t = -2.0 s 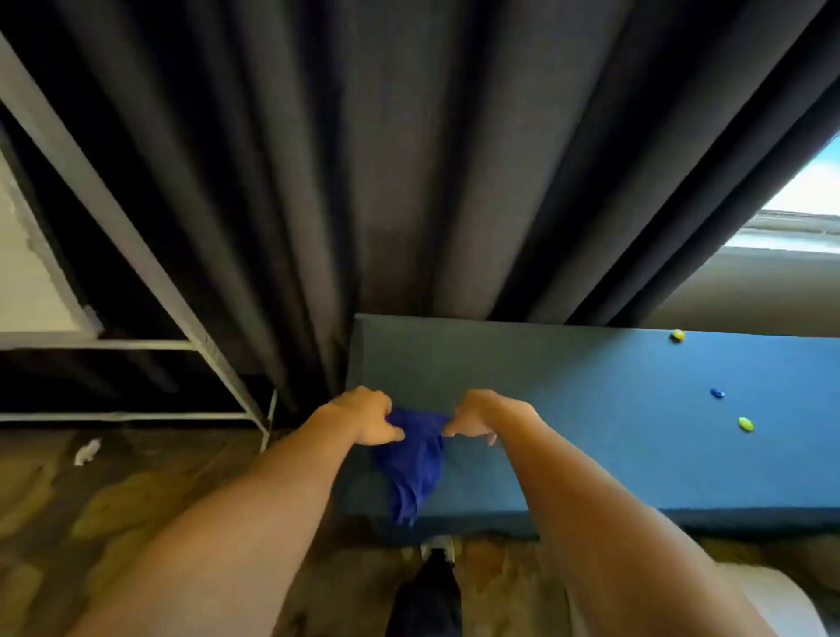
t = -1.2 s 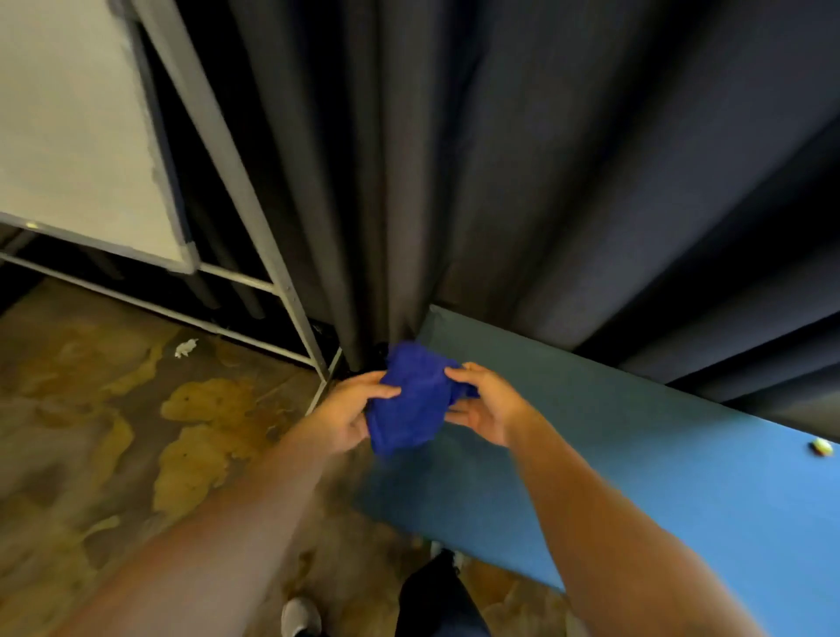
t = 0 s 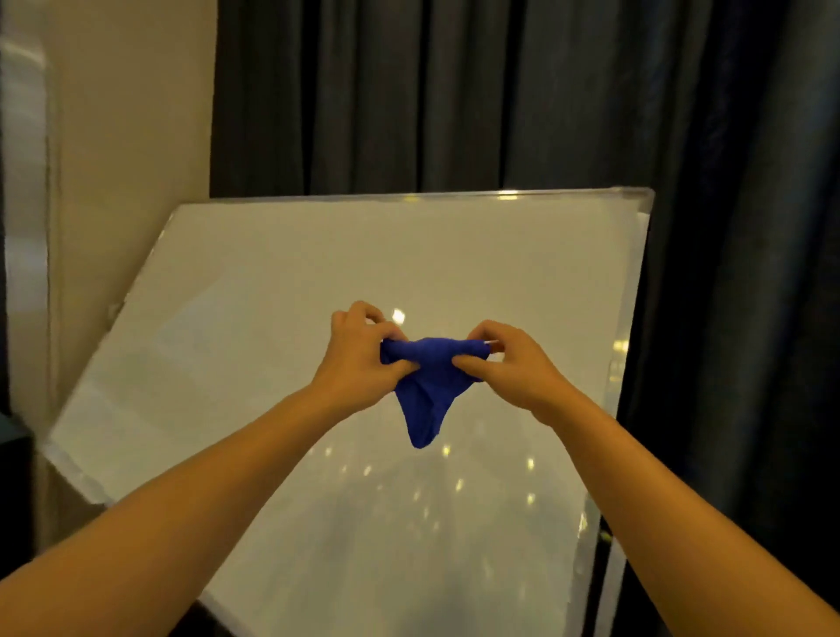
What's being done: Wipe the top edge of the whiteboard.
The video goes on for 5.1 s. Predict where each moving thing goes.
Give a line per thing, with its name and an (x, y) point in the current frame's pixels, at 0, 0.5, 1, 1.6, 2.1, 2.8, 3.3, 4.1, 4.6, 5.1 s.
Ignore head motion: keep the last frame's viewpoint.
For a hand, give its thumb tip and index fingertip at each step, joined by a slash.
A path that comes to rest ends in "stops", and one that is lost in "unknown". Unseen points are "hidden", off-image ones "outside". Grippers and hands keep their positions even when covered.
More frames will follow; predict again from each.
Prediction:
blue cloth: (432, 376) (424, 250) (399, 187) (389, 185) (412, 183) (439, 185) (433, 188) (533, 183) (572, 178) (607, 193)
left hand: (409, 362)/(408, 356) (420, 241)/(419, 232) (394, 190)/(397, 180) (383, 193)/(386, 183) (399, 185)/(391, 202) (407, 183)/(399, 205) (412, 186)/(404, 209) (480, 186)/(466, 205) (510, 180)/(494, 205) (607, 190)/(600, 182)
right hand: (456, 358)/(464, 357) (429, 247)/(440, 230) (420, 184)/(404, 180) (379, 206)/(398, 179) (401, 216)/(419, 182) (421, 214)/(450, 179) (417, 218)/(445, 184) (518, 217)/(553, 178) (548, 214)/(589, 174) (596, 206)/(630, 181)

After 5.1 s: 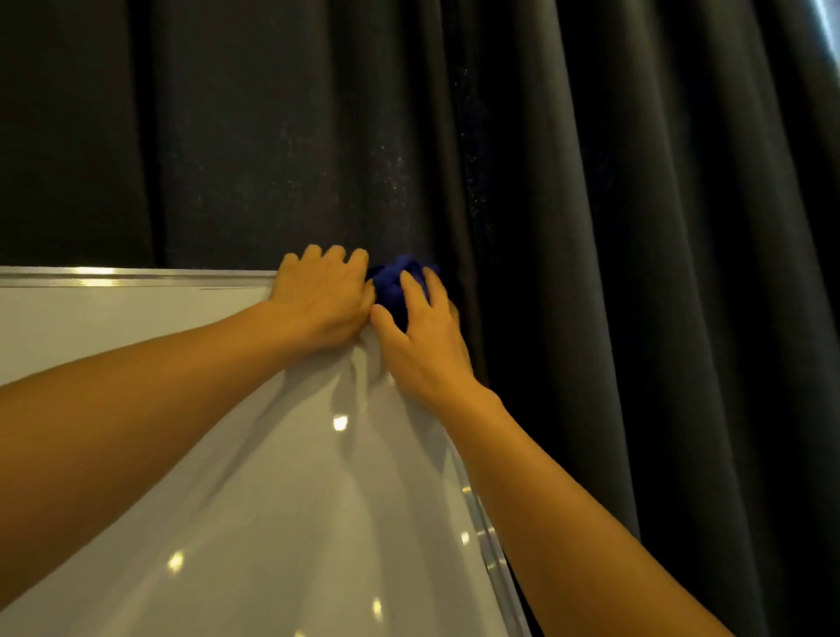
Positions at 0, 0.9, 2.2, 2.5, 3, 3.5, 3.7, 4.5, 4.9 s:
blue cloth: (399, 286) outside outside outside outside outside hidden hidden hidden
left hand: (373, 282)/(351, 270) (484, 538)/(456, 508) outside outside outside outside outside outside outside
right hand: (376, 306)/(401, 270) outside outside outside outside outside unknown

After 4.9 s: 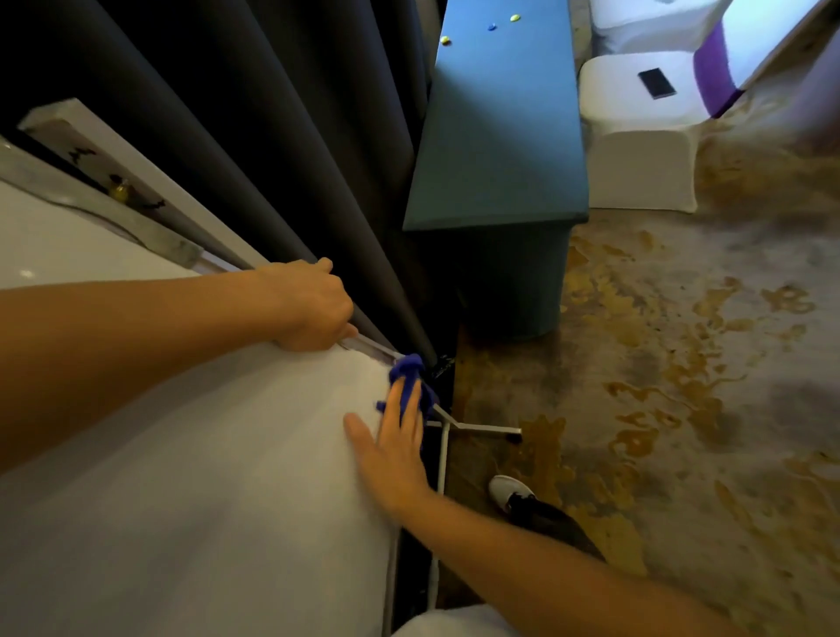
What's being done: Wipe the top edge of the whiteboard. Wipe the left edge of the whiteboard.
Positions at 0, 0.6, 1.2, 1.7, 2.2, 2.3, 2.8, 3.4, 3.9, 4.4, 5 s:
blue cloth: (409, 387) (417, 361) (420, 420) (455, 604) (453, 603) (472, 535) (457, 481) (400, 458) (422, 482) (416, 526) (400, 465)
left hand: (357, 327)/(326, 324) (356, 322)/(328, 315) (386, 462)/(362, 453) outside (482, 501)/(479, 473) (467, 452)/(465, 428) (427, 395)/(425, 386) (416, 417)/(416, 427) (416, 420)/(400, 398) (419, 425)/(402, 405) (422, 435)/(415, 438)
right hand: (343, 423)/(398, 378) (367, 375)/(407, 337) (381, 384)/(414, 359) (420, 584)/(431, 583) (441, 563)/(452, 591) (460, 487)/(453, 511) (457, 443)/(439, 459) (445, 412)/(428, 452) (420, 482)/(418, 509) (404, 525)/(412, 554) (408, 449)/(392, 470)

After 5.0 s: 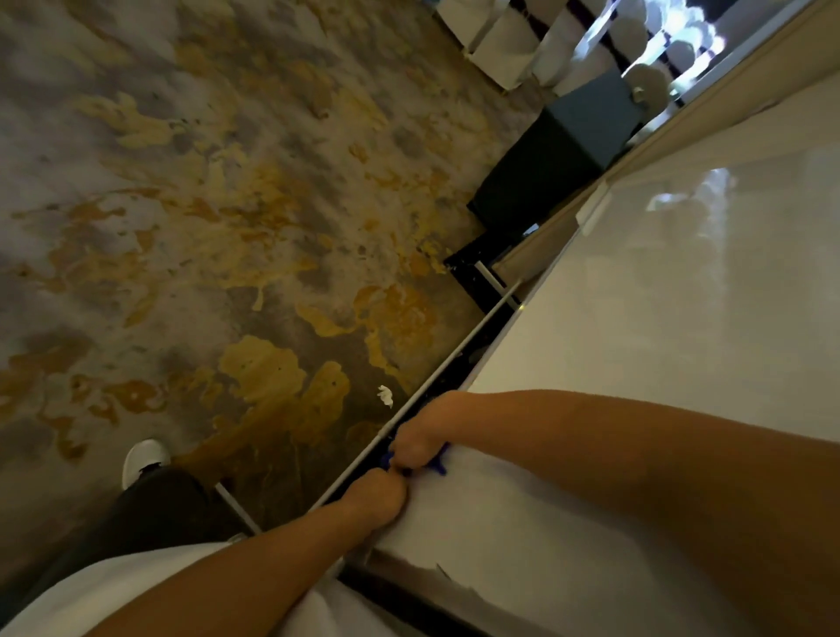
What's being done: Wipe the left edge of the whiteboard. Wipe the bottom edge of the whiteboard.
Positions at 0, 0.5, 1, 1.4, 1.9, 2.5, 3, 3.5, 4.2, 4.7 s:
blue cloth: (417, 460) (448, 381) (479, 288) (501, 272) (528, 243) (528, 252) (569, 203) (581, 191) (597, 176) (610, 169)
left hand: (388, 466)/(387, 478) (448, 393)/(438, 421) (471, 318)/(461, 351) (500, 314)/(486, 342) (546, 276)/(533, 293) (580, 240)/(565, 259) (592, 213)/(569, 245) (578, 183)/(580, 199) (605, 166)/(608, 188) (614, 165)/(618, 181)
right hand: (406, 464)/(423, 465) (454, 376)/(451, 371) (468, 288)/(483, 279) (499, 282)/(504, 267) (525, 252)/(533, 240) (536, 246)/(531, 250) (578, 208)/(578, 203) (594, 176)/(596, 177) (597, 180)/(608, 171) (621, 164)/(622, 166)

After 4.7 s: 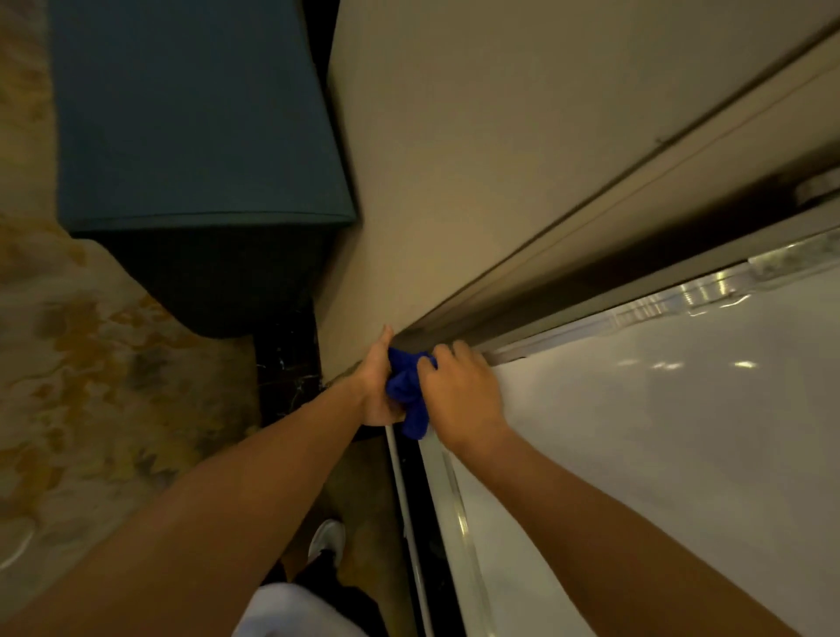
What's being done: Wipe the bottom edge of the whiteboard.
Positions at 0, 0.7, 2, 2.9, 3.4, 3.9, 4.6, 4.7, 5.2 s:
blue cloth: (409, 387) (537, 318) (504, 337) outside outside outside hidden outside hidden
left hand: (393, 323)/(438, 369) (436, 344)/(435, 369) (455, 316)/(469, 353) (698, 261)/(652, 291) outside outside outside outside outside
right hand: (430, 386)/(428, 366) (559, 333)/(573, 282) (443, 395)/(482, 327) (758, 292)/outside outside outside unknown

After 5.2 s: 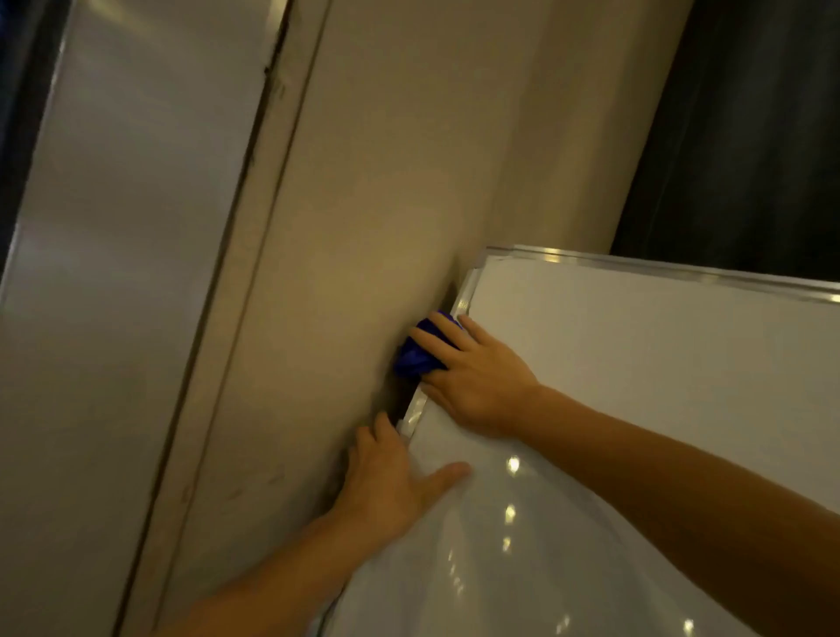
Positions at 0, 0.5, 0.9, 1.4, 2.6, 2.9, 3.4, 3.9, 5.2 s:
blue cloth: (424, 344) (494, 249) (629, 232) (559, 229) (743, 264) outside outside outside hidden
left hand: (475, 466)/(387, 408) (510, 331)/(454, 295) (585, 309)/(538, 247) (571, 264)/(535, 249) (732, 332)/(680, 255) outside outside outside unknown
right hand: (422, 385)/(419, 371) (480, 279)/(492, 262) (623, 248)/(632, 243) (567, 210)/(555, 189) (709, 292)/(731, 251) outside outside outside unknown

